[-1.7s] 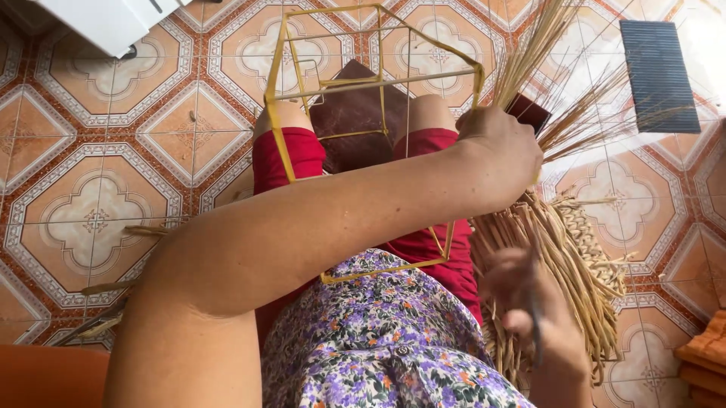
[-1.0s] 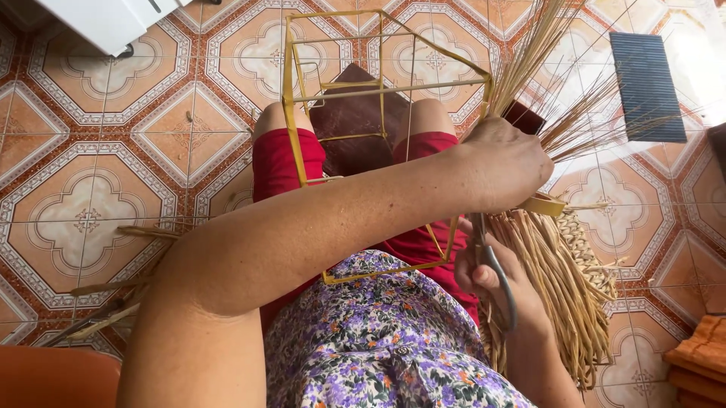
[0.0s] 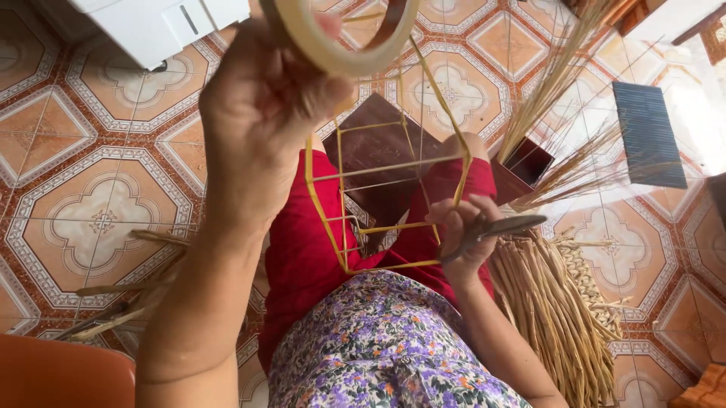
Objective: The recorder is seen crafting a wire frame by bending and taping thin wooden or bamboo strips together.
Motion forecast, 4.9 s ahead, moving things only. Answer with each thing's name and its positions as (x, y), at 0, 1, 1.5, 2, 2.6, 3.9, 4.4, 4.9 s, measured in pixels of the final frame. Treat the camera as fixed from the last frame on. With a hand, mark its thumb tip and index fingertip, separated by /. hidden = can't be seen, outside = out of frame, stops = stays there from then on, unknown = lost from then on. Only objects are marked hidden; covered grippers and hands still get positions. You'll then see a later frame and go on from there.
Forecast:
roll of yellow tape: (340, 17) (432, 203) (440, 196) (583, 213) (512, 183) (531, 196) (553, 186) (567, 176)
large metal scissors: (488, 230) (527, 194) (534, 170) (660, 216) (579, 165) (614, 192) (481, 277) (490, 229)
left hand: (345, 85)/(337, 48) (331, 179)/(335, 136) (341, 185)/(342, 147) (347, 175)/(357, 143) (369, 170)/(393, 151) (484, 194)/(498, 192) (497, 188)/(526, 180) (515, 174)/(540, 171)
right hand: (454, 211)/(475, 196) (493, 238)/(484, 177) (505, 202)/(494, 150) (647, 202)/(638, 174) (535, 184)/(541, 158) (558, 198)/(601, 166) (458, 305)/(457, 260) (477, 251)/(461, 225)

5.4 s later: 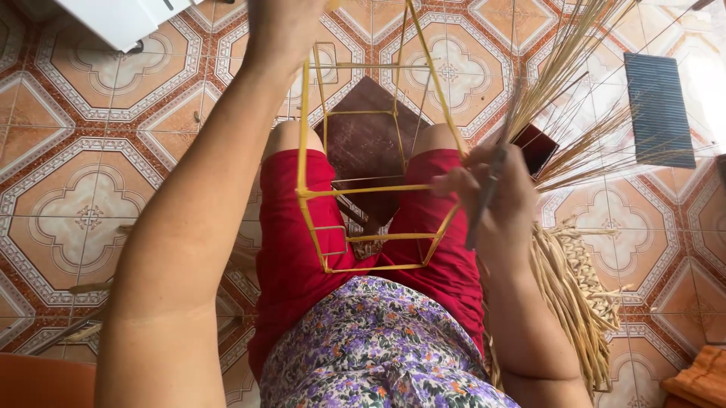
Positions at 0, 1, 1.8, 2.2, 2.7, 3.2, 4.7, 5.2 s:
yellow taped wire frame: (374, 136) (387, 133) (377, 137) (387, 135) (396, 136) (393, 139) (345, 158) (383, 122)
roll of yellow tape: (467, 162) (246, 121) (393, 257) (402, 198) (382, 179) (514, 186) (402, 211) (349, 173)
large metal scissors: (497, 170) (450, 263) (493, 193) (456, 163) (471, 151) (593, 174) (435, 192) (362, 154)
right hand: (461, 173)/(475, 166) (426, 257)/(430, 247) (455, 238)/(434, 182) (405, 199)/(410, 159) (426, 184)/(434, 151) (545, 197)/(558, 162) (416, 220)/(401, 182) (372, 170)/(363, 133)

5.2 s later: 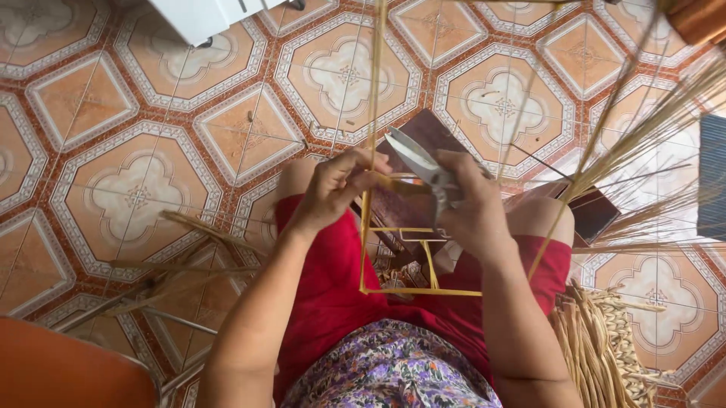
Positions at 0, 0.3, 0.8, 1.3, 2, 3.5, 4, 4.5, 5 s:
yellow taped wire frame: (459, 147) (441, 140) (427, 146) (425, 148) (414, 143) (446, 169) (440, 172) (433, 165) (448, 148)
roll of yellow tape: (414, 193) (398, 194) (573, 169) (528, 162) (495, 170) (429, 211) (583, 230) (513, 215) (474, 210)
large metal scissors: (431, 176) (433, 174) (643, 147) (591, 142) (561, 173) (480, 210) (685, 223) (573, 189) (535, 216)
left hand: (377, 178)/(382, 172) (350, 183)/(352, 179) (340, 173)/(344, 180) (339, 176)/(334, 171) (445, 172)/(461, 149) (383, 197)/(389, 193) (378, 193)/(375, 199) (378, 194)/(370, 185) (414, 175)/(417, 136)
right hand: (436, 192)/(439, 156) (424, 204)/(433, 160) (599, 165)/(616, 141) (543, 164)/(562, 132) (516, 171)/(539, 153) (448, 225)/(467, 188) (623, 238)/(641, 199) (528, 203)/(546, 178) (500, 212)/(514, 195)

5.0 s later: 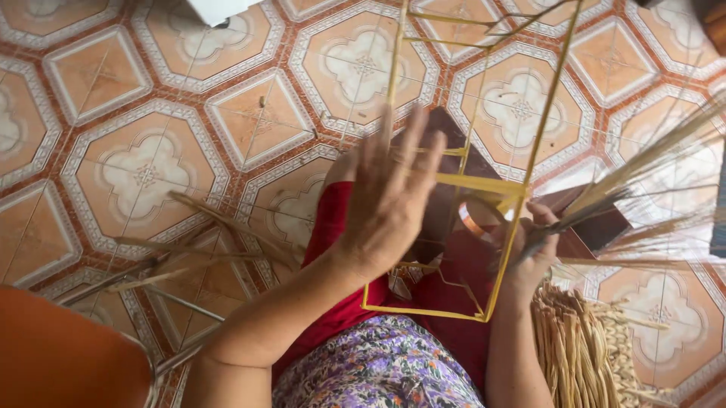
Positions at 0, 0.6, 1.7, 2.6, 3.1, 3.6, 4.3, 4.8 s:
yellow taped wire frame: (465, 153) (454, 156) (446, 152) (449, 151) (458, 148) (464, 154) (457, 154) (436, 158)
roll of yellow tape: (488, 218) (577, 223) (602, 176) (698, 58) (527, 77) (450, 256) (436, 230) (225, 219)
large metal scissors: (550, 229) (651, 230) (542, 286) (575, 191) (580, 163) (517, 207) (518, 202) (526, 236)
left hand: (432, 178)/(439, 139) (527, 189)/(505, 164) (538, 194)/(554, 178) (633, 107)/(635, 91) (468, 149)/(460, 126) (428, 285)/(445, 252) (402, 238)/(419, 224) (291, 232)/(289, 217)
right hand: (514, 221)/(530, 206) (597, 227)/(618, 205) (531, 303)/(521, 253) (536, 203)/(542, 193) (542, 179)/(553, 165) (469, 230)/(488, 208) (472, 218)/(496, 204) (475, 222)/(495, 204)

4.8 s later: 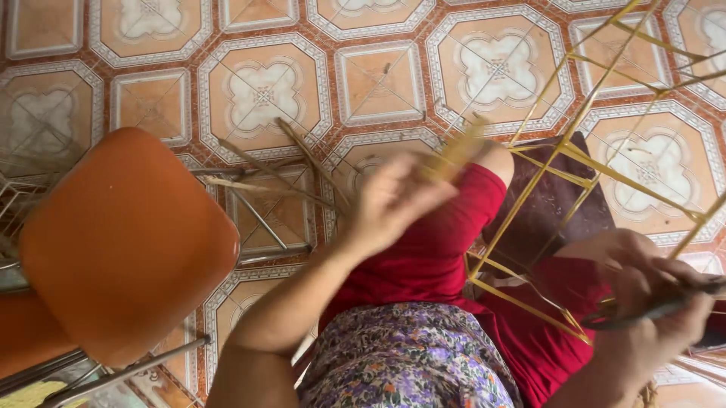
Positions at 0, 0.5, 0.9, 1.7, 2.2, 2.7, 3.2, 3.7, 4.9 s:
yellow taped wire frame: (601, 181) (604, 181) (610, 175) (699, 247) (603, 208) (604, 203) (594, 200) (611, 202) (597, 172)
roll of yellow tape: (454, 153) (129, 196) (143, 218) hidden hidden hidden hidden hidden hidden
large metal scissors: (675, 300) (686, 334) (709, 265) outside (673, 357) (663, 350) (668, 389) outside hidden
left hand: (435, 191)/(438, 176) (159, 199)/(135, 194) (369, 168)/(361, 127) (603, 199)/(636, 181) (584, 235)/(611, 233) (569, 252)/(589, 256) (538, 258)/(549, 245) (544, 263)/(559, 254) (531, 242)/(541, 234)
right hand: (613, 261)/(651, 254) (689, 299)/(672, 288) (700, 234)/outside outside (647, 350)/(657, 351) (627, 344)/(648, 340) (650, 384)/(656, 367) outside (623, 351)/(631, 352)

